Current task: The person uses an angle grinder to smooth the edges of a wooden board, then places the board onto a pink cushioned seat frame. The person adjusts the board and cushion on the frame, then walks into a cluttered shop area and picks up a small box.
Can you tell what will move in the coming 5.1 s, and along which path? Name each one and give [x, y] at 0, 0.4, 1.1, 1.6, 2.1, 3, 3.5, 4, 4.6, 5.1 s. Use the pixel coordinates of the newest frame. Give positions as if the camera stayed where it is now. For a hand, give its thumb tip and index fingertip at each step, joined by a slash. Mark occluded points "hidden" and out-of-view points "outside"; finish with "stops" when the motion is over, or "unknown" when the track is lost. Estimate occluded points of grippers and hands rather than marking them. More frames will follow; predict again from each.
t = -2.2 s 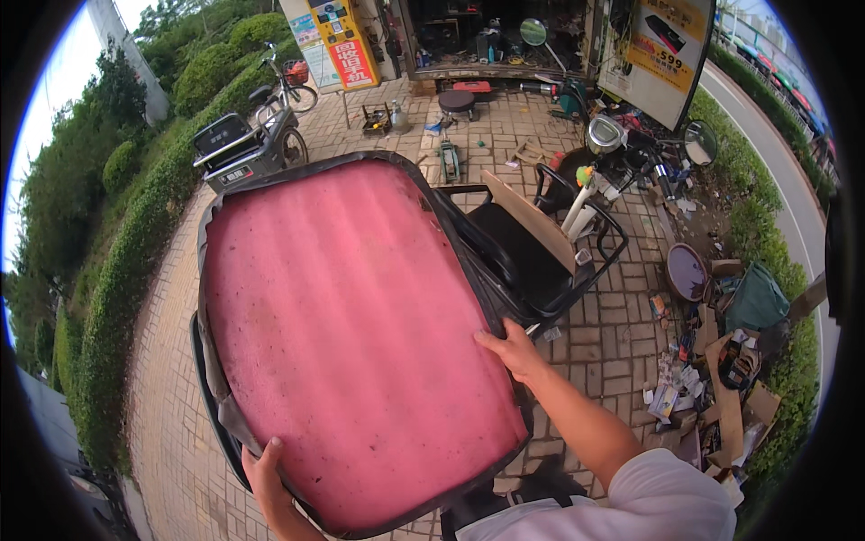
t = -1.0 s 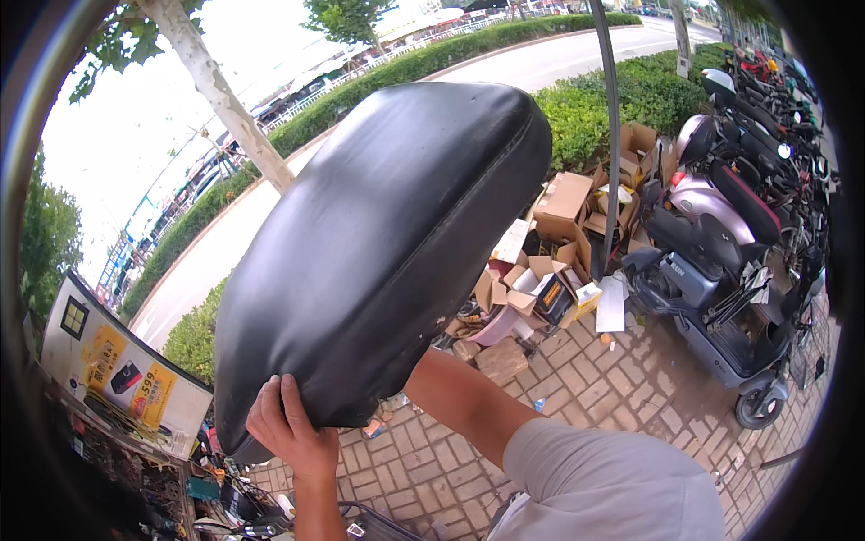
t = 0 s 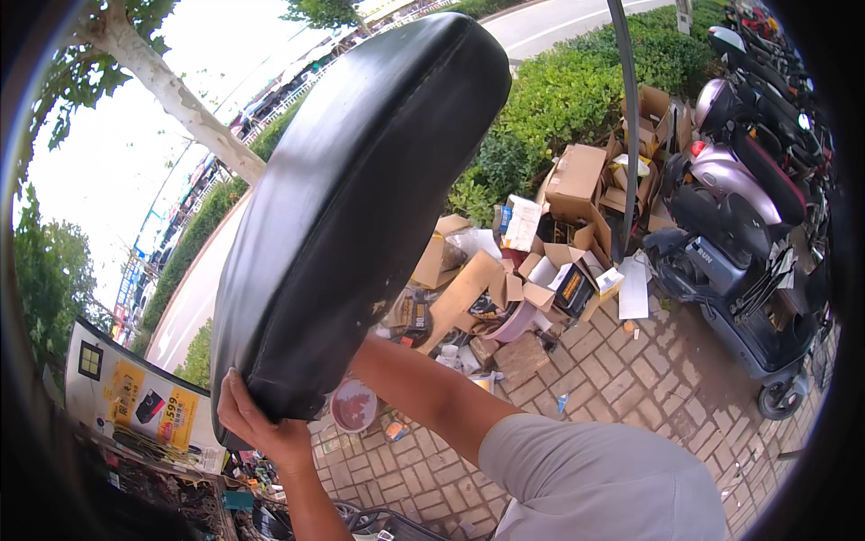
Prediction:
pink foam seat cushion with black cover: [349, 223] [311, 290] [475, 295] [360, 219] [402, 235] [315, 491] outside hidden outside outside
left hand: [277, 384]/[227, 370] [294, 436]/[279, 421] [481, 369]/[486, 357] [342, 369]/[301, 345] [355, 358]/[339, 311] outside unknown
right hand: [307, 270]/[308, 269] [438, 229]/[425, 243] [455, 203]/[461, 174] [529, 259]/[523, 264] [392, 240]/[379, 249] [431, 397]/[420, 380] outside outside outside outside

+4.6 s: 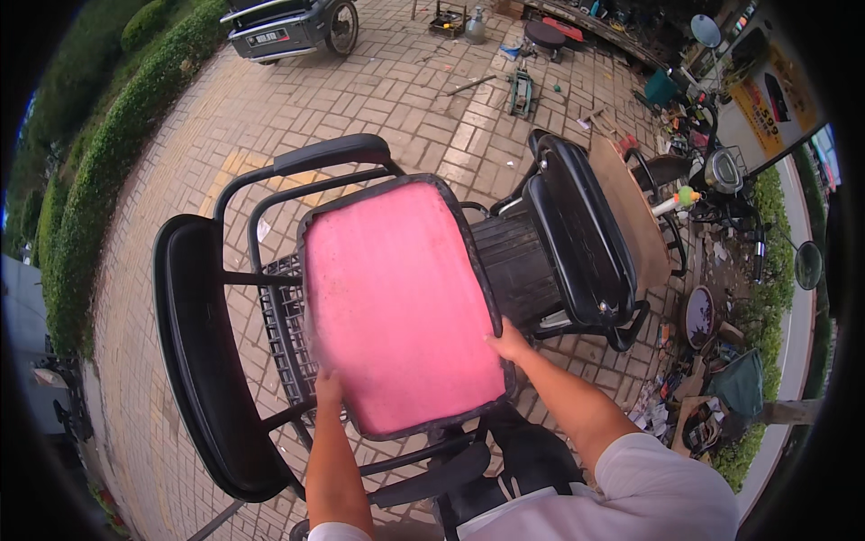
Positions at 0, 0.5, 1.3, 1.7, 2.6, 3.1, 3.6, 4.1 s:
pink foam seat cushion with black cover: [399, 304] [415, 308] [359, 214] stops
rounded plywood board: [629, 214] [631, 218] [746, 133] outside [424, 355] [424, 348] [414, 341] [427, 332]
left hand: [345, 369]/[340, 359] [356, 416]/[352, 408] [450, 361]/[450, 351] [95, 227]/[286, 157] [323, 421]/[343, 387] [332, 404]/[345, 377] [328, 397]/[343, 371] [347, 374]/[353, 366]
right hand: [494, 338]/[506, 318] [659, 235]/[673, 223] [823, 182]/[822, 182] unknown

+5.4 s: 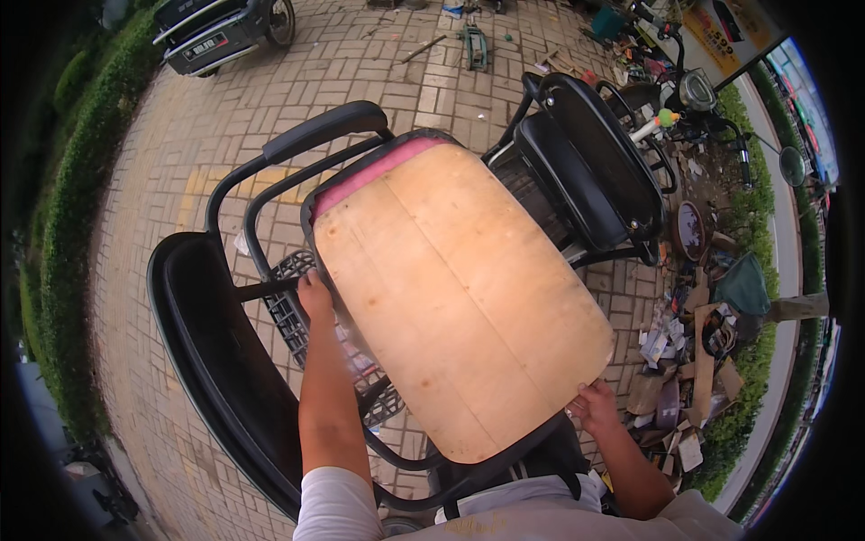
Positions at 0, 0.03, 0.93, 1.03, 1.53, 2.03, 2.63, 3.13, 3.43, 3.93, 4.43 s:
pink foam seat cushion with black cover: [374, 168] [379, 168] [373, 155] [372, 159] [355, 326] [379, 329] [381, 312] [548, 224] [548, 224] [365, 334] [365, 336]
rounded plywood board: [457, 295] [460, 295] [441, 271] [437, 272] [436, 274] [444, 278] [453, 273] [451, 264] [446, 266] [446, 285] [446, 283]
left hand: [314, 269]/[316, 273] [323, 265]/[322, 268] [322, 276]/[317, 278] [326, 286]/[320, 287] [377, 363]/[372, 363] [370, 369]/[360, 372] [411, 386]/[395, 376] [399, 394]/[389, 382] [419, 396]/[418, 391] [436, 416]/[436, 420] [443, 417]/[444, 420]
right hand: [581, 387]/[580, 378] [583, 388]/[583, 379] [546, 357]/[544, 352] [542, 354]/[540, 349] [540, 348]/[535, 347] [543, 352]/[538, 353] [554, 358]/[547, 355] [529, 351]/[523, 350] [523, 348]/[518, 349] [550, 351]/[544, 349] [552, 347]/[546, 345]

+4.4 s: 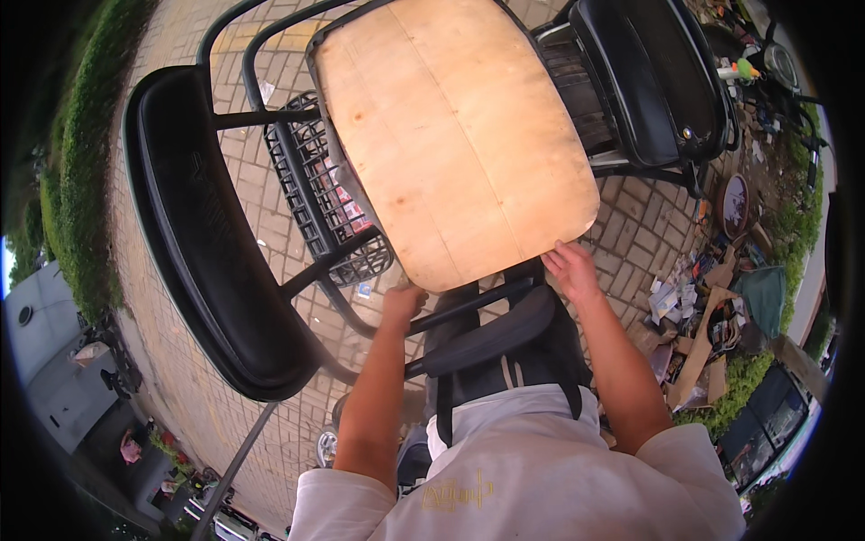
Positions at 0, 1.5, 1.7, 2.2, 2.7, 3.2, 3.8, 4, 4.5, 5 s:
pink foam seat cushion with black cover: [343, 173] [353, 177] [350, 174] [354, 186] [350, 193] [359, 202] [370, 205] [368, 208] [367, 208] [361, 201]
rounded plywood board: [453, 135] [452, 150] [454, 158] [466, 181] [477, 209] [478, 215] [476, 210] [476, 210] [476, 210] [470, 203]
left hand: [422, 288]/[423, 291] [422, 291]/[420, 296] [422, 298]/[419, 296] [415, 292]/[411, 294] [416, 291]/[414, 279] [425, 297]/[422, 279] [415, 296]/[417, 269] [413, 295]/[412, 269] [425, 294]/[420, 283] [419, 291]/[415, 287]
right hand: [559, 242]/[553, 238] [550, 241]/[550, 235] [537, 257]/[534, 234] [533, 273]/[531, 244] [536, 273]/[518, 259] [526, 278]/[519, 267] [489, 304]/[492, 289] [483, 307]/[497, 300] [471, 318]/[486, 308] [460, 298]/[459, 292]

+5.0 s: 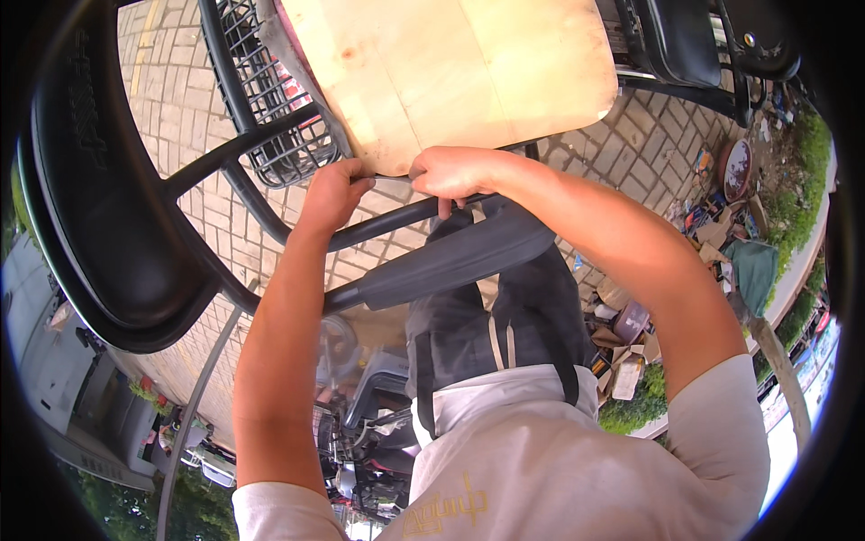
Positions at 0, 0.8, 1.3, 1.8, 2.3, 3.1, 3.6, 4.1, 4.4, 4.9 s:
pink foam seat cushion with black cover: [291, 61] [278, 57] [280, 37] outside outside outside outside [542, 2] stops
rounded plywood board: [446, 68] [433, 17] [437, 13] outside outside outside outside outside outside outside
left hand: [369, 185]/[364, 180] [354, 140]/[347, 140] [339, 151]/[337, 153] [577, 122]/[592, 86] [588, 132]/[587, 105] [590, 133]/[592, 110] [583, 131]/[583, 109] [554, 139]/[579, 95] [549, 144]/[574, 96] [548, 144]/[573, 95]
right hand: [424, 194]/[423, 189] [574, 69]/[581, 60] [593, 76]/[593, 76] [590, 118]/[579, 108] [586, 12]/[573, 2] [580, 24]/[562, 1] [579, 20]/[587, 4] [568, 75]/[563, 83] [574, 82]/[568, 89] [574, 99]/[568, 110]

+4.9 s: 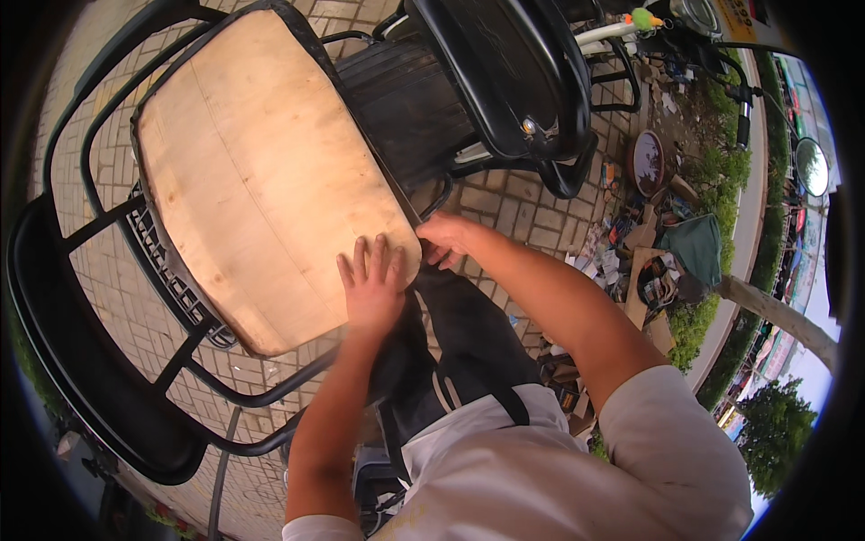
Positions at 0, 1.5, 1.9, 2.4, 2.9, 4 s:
pink foam seat cushion with black cover: [372, 149] [368, 147] [362, 145] [362, 142] [375, 158] [386, 173]
rounded plywood board: [270, 179] [283, 186] [277, 184] [277, 183] [278, 193] [289, 221]
left hand: [395, 289]/[399, 247] [392, 291]/[397, 250] [388, 292]/[394, 252] [389, 294]/[394, 255] [394, 283]/[398, 245] [365, 289]/[372, 248]
right hand: [412, 236]/[414, 243] [420, 255]/[421, 266] [419, 250]/[424, 266] [418, 257]/[424, 271] [415, 259]/[420, 271] [411, 272]/[416, 280]

